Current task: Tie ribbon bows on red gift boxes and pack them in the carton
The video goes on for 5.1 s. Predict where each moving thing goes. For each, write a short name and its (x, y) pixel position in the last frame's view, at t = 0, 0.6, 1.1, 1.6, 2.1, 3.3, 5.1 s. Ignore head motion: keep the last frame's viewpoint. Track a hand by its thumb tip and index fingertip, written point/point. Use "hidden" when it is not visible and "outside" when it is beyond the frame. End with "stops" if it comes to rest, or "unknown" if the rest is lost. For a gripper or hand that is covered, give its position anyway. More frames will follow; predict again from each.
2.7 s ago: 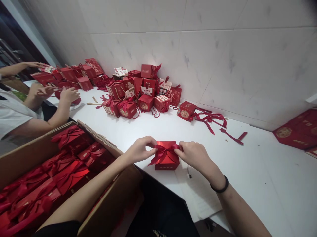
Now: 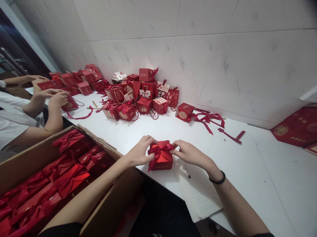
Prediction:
red gift box with ribbon bow: (161, 156) (162, 156) (162, 157) (161, 156) (162, 158) (161, 156) (29, 172)
left hand: (153, 153)/(158, 147) (161, 151)/(160, 150) (160, 152)/(160, 151) (160, 151)/(160, 150) (155, 145)/(150, 148) (155, 149)/(149, 153) outside/(2, 153)
right hand: (171, 150)/(172, 151) (170, 156)/(176, 160) (173, 159)/(181, 163) (176, 160)/(184, 164) (168, 148)/(174, 155) (169, 149)/(174, 154) unknown

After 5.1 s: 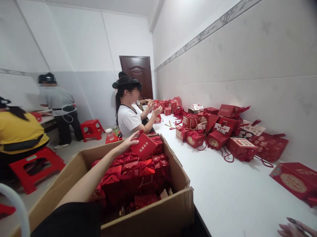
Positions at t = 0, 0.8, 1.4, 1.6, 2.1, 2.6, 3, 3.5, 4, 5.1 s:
left hand: (140, 140)/(139, 132) (142, 149)/(146, 134) (217, 196)/(222, 181) outside outside outside outside outside outside (199, 138)/(189, 129)

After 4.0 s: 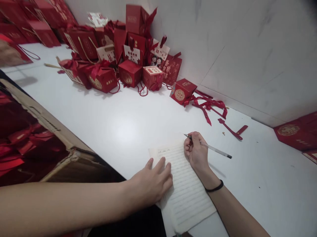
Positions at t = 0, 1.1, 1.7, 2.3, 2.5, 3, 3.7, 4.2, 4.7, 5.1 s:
red gift box with bow and cord handle: (103, 78) (97, 81) (104, 83) (152, 126) (154, 128) (155, 130) (147, 136) (153, 136) (151, 136) (150, 137)
pen with black tip: (209, 146) (190, 142) (187, 144) (192, 144) (202, 171) stops
left hand: (163, 187)/(170, 176) (100, 80)/(77, 68) (107, 84)/(88, 67) (140, 148)/(153, 121) (135, 148)/(152, 123) (143, 152)/(153, 130) (147, 141)/(147, 136) (144, 142)/(145, 143) (148, 137)/(148, 138) (148, 137)/(148, 137)
right hand: (193, 131)/(190, 137) (185, 132)/(184, 131) (183, 134)/(180, 134) (199, 137)/(189, 128) (188, 127)/(185, 121) (168, 133)/(169, 138) (152, 151)/(155, 152) (167, 140)/(171, 142) (166, 148)/(176, 156) (164, 157)/(173, 162)

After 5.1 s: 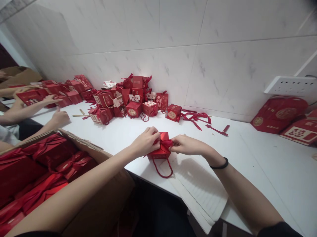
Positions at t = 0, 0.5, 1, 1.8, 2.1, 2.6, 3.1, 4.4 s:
left hand: (158, 141)/(158, 142) (156, 141)/(157, 141) (158, 142)/(158, 142) (153, 141)/(155, 138) (153, 139)/(156, 137) (154, 137)/(155, 136) (152, 142)/(154, 142) (158, 139)/(157, 138)
right hand: (172, 149)/(178, 150) (179, 150)/(187, 153) (169, 145)/(174, 147) (168, 134)/(172, 140) (167, 133)/(172, 139) (168, 134)/(173, 140) stops

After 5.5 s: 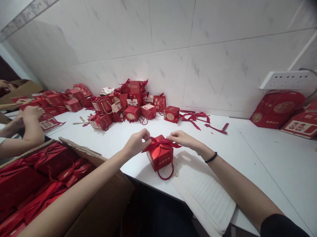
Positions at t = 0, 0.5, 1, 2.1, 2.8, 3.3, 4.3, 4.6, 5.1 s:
left hand: (149, 140)/(148, 140) (146, 141)/(148, 139) (149, 141)/(151, 140) (156, 142)/(153, 142) (146, 143)/(151, 141) (148, 147)/(154, 142) (155, 142)/(155, 144) (151, 144)/(155, 144) (158, 148)/(157, 149)
right hand: (165, 137)/(174, 142) (165, 139)/(172, 143) (165, 138)/(173, 142) (165, 138)/(172, 143) (165, 139)/(173, 143) (169, 131)/(172, 134) (152, 157)/(150, 160) (153, 157)/(147, 157) (150, 163)/(150, 167)

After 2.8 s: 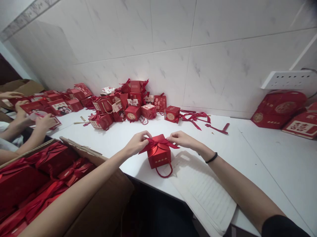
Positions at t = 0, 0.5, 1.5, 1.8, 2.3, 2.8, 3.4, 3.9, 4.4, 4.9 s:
left hand: (146, 143)/(151, 140) (148, 147)/(155, 142) (155, 142)/(156, 144) (151, 144)/(155, 144) (159, 148)/(157, 149) (157, 147)/(156, 150) (158, 146)/(156, 148) (158, 147)/(157, 148) (157, 146)/(156, 147) (152, 142)/(153, 143)
right hand: (165, 138)/(173, 143) (170, 131)/(172, 134) (152, 157)/(150, 159) (153, 157)/(148, 156) (150, 162)/(150, 166) (149, 167)/(148, 171) (163, 142)/(167, 145) (169, 156)/(178, 160) (166, 150)/(176, 155) (165, 142)/(172, 147)

